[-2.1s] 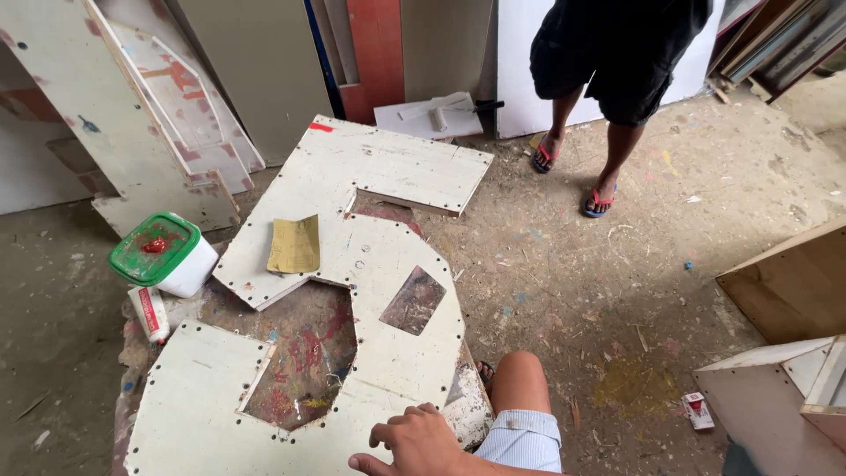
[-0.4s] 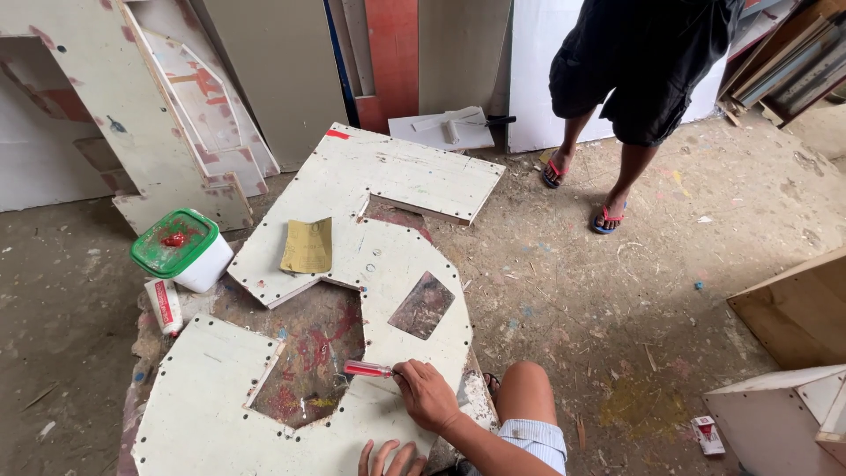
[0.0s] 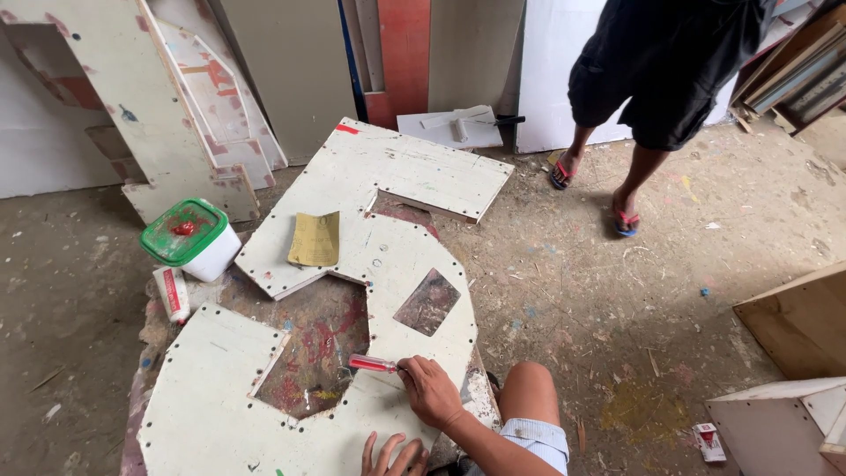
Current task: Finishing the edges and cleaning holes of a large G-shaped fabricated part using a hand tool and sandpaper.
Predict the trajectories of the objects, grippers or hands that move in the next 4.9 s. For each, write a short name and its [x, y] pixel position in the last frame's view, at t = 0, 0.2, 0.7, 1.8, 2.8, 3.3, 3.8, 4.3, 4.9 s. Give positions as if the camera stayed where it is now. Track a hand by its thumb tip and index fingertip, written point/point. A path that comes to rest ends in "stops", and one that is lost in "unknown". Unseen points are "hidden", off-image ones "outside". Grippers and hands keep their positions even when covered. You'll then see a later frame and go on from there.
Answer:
red-handled screwdriver: [383, 366] [386, 361] [431, 328] [422, 436] hidden hidden [397, 463] outside outside
left hand: [420, 449]/[420, 447] [417, 467]/[426, 454] [417, 468]/[413, 471] [392, 450]/[386, 465] unknown
right hand: [400, 371]/[400, 370] [405, 377]/[402, 371] [431, 357]/[426, 354] [421, 451]/[417, 449] outside/[356, 475] outside [408, 390]/[389, 401] [421, 448]/[424, 444] [429, 452]/[429, 444]

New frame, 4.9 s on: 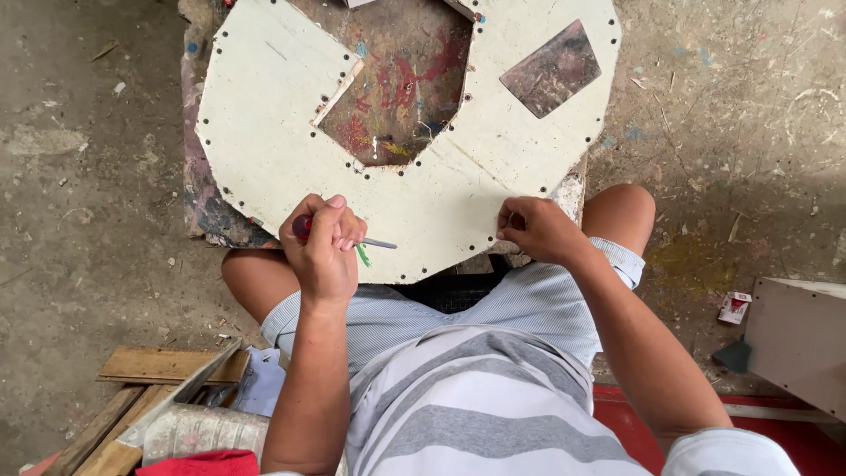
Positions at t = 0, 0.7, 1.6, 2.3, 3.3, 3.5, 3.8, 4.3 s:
red-handled screwdriver: [333, 234] [420, 228] [485, 234] [520, 256] hidden hidden hidden hidden
left hand: [340, 200]/[334, 239] [437, 205]/[432, 236] [514, 220]/[493, 251] [544, 231]/[517, 265] [494, 205]/[504, 203] [467, 226]/[487, 217] [445, 248]/[462, 232] [545, 251]/[532, 243]
right hand: [500, 239]/[502, 232] [500, 227]/[499, 222] [506, 218]/[505, 215] [503, 215]/[503, 215] [450, 268]/[461, 228] [447, 300]/[455, 263] [448, 283]/[453, 264] [463, 233]/[456, 222]

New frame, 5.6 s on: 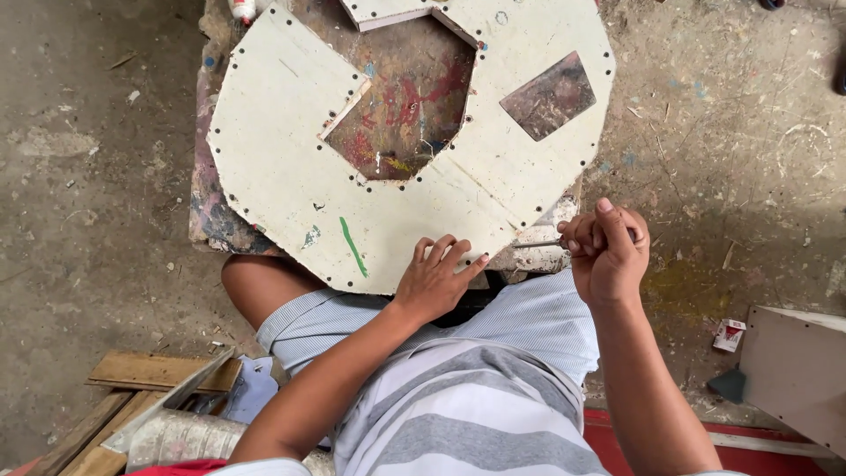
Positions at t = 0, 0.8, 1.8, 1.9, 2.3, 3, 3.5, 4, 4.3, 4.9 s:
red-handled screwdriver: [575, 241] [525, 248] hidden hidden hidden hidden [518, 258] [600, 220] [587, 205] [603, 195]
left hand: [465, 275]/[481, 260] [415, 294]/[411, 287] [515, 273]/[498, 250] [504, 274]/[489, 247] [410, 287]/[411, 251] [505, 256]/[504, 253] [444, 287]/[447, 270] [363, 244]/[362, 223] [296, 239]/[242, 223] [317, 248]/[298, 230]
right hand: [606, 205]/[602, 250] [533, 213]/[541, 254] [463, 249]/[449, 215] [438, 266]/[439, 214] [421, 300]/[431, 282] [454, 283]/[445, 266] [498, 265]/[499, 255] [617, 176]/[617, 169] [568, 173]/[603, 162] [580, 169]/[613, 143]

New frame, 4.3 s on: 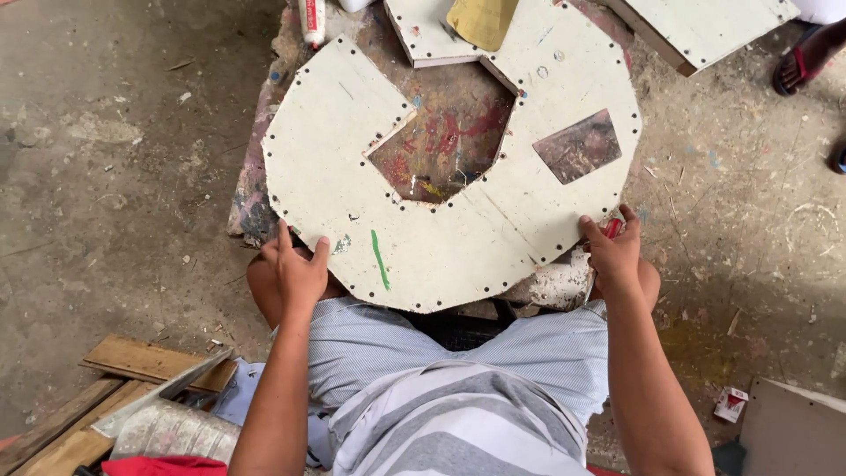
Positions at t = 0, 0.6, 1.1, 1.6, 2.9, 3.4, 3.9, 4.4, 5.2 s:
red-handled screwdriver: [604, 249] [621, 242] [576, 236] [558, 240] [556, 237] [557, 236] [557, 237] [557, 238] [553, 255]
left hand: [327, 244]/[280, 223] [344, 256]/[330, 237] [404, 272]/[388, 280] [389, 271]/[381, 255] [506, 287]/[484, 263] [484, 274]/[457, 218] [466, 271]/[448, 225] [446, 293]/[436, 244] [451, 309]/[441, 256]
right hand: [590, 216]/[623, 211] [601, 214]/[633, 195] [560, 203]/[568, 191] [535, 209]/[537, 197] [534, 207]/[537, 197] [535, 207]/[538, 197] [534, 208]/[537, 198] [534, 208]/[536, 198] [554, 197]/[542, 202]

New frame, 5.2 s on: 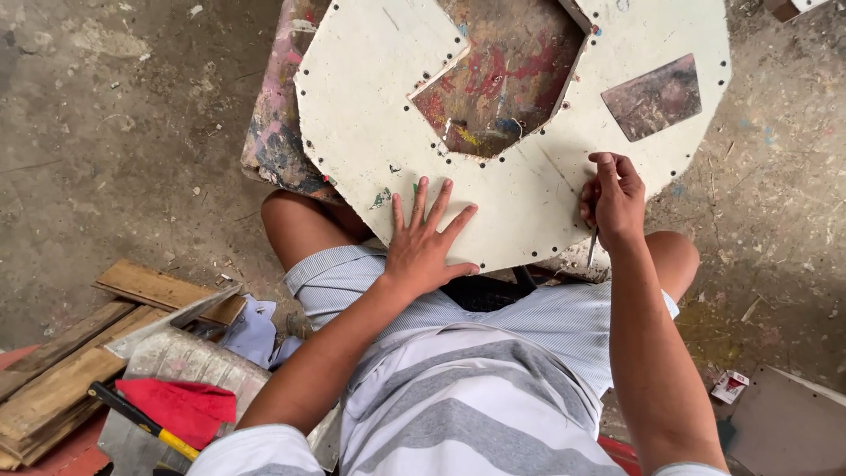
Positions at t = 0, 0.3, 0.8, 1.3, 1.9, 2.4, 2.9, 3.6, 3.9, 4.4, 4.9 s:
red-handled screwdriver: [596, 218] [598, 220] [597, 217] [599, 215] [596, 216] [595, 215] [596, 217] [598, 193] [602, 194] [592, 219] [594, 218]
left hand: [478, 266]/[473, 208] [462, 267]/[473, 209] [451, 264]/[462, 193] [381, 208]/[375, 166] [369, 216]/[318, 159] [352, 195]/[317, 149] [340, 159]/[304, 124] [342, 94]/[305, 66] [353, 157]/[317, 112] [406, 256]/[395, 175] [425, 253]/[418, 154]
right hand: [610, 153]/[593, 157] [605, 154]/[596, 159] [600, 155]/[594, 158] [602, 155]/[594, 157] [596, 156]/[589, 162] [596, 155]/[589, 160] [602, 155]/[594, 155] [598, 155]/[593, 155] [586, 168]/[578, 168] [594, 156]/[587, 162] [597, 154]/[591, 155]

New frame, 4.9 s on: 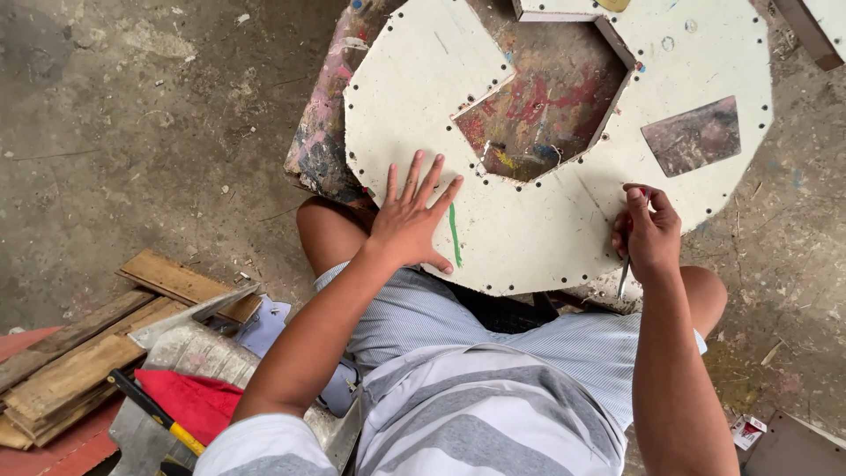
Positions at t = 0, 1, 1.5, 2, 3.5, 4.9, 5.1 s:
red-handled screwdriver: [628, 251] [622, 228] [464, 258] [456, 260] hidden hidden [432, 259]
left hand: [457, 273]/[458, 175] [439, 284]/[457, 197] [435, 279]/[441, 209] [435, 279]/[441, 208] [412, 251]/[416, 274] [462, 260]/[480, 246] [465, 263]/[475, 255]
right hand: [636, 189]/[629, 189] [656, 184]/[641, 184] [482, 228]/[477, 260] [454, 258]/[463, 280] [409, 259]/[426, 286] [463, 239]/[433, 243] [663, 153]/[685, 137]

